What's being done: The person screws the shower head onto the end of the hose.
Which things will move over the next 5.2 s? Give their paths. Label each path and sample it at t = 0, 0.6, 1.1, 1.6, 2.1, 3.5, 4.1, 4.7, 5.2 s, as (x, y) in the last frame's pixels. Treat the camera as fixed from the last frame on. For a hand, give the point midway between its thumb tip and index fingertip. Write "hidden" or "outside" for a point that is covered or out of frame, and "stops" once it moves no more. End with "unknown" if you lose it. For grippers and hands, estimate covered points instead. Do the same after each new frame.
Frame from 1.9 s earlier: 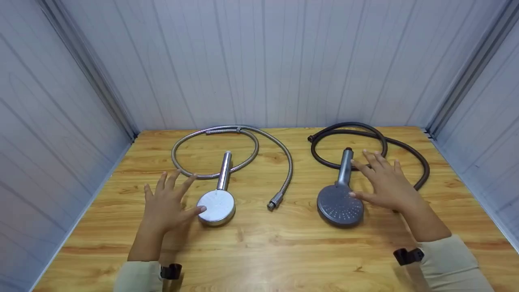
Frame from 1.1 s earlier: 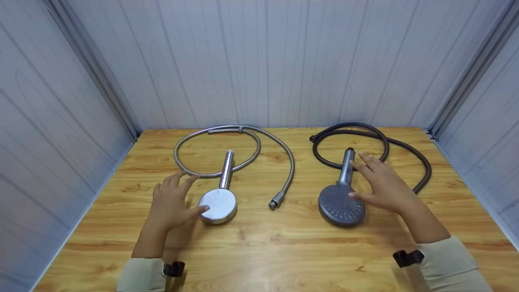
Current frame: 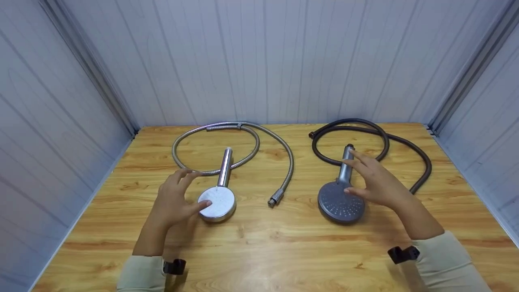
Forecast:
left hand: (204, 187) (205, 186) (208, 185) (211, 181) (215, 178) (227, 169) (229, 167) (228, 165) (228, 163)
right hand: (341, 175) (336, 175) (331, 175) (325, 175) (320, 176) (297, 178) (293, 180) (287, 183) (285, 183)

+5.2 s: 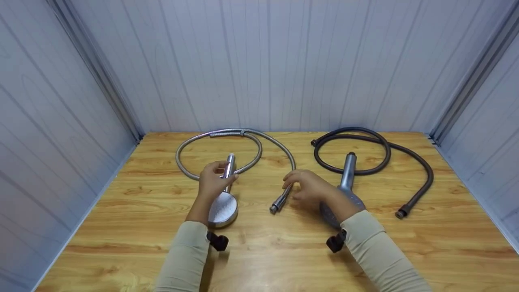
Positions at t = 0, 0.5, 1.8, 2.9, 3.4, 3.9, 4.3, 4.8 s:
left hand: (230, 169) (229, 170) (231, 180) (228, 185) (230, 184) stops
right hand: (287, 190) (283, 192) (279, 195) (275, 203) (275, 200) (271, 195) (271, 189) (273, 183)

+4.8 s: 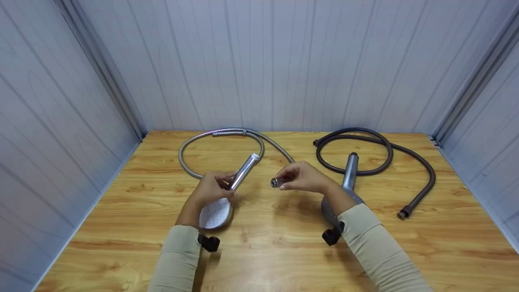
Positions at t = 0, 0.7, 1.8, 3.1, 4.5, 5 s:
left hand: (235, 182) (237, 182) (239, 181) (242, 186) stops
right hand: (276, 182) (279, 170) (278, 160) (275, 163) (273, 171) (273, 172)

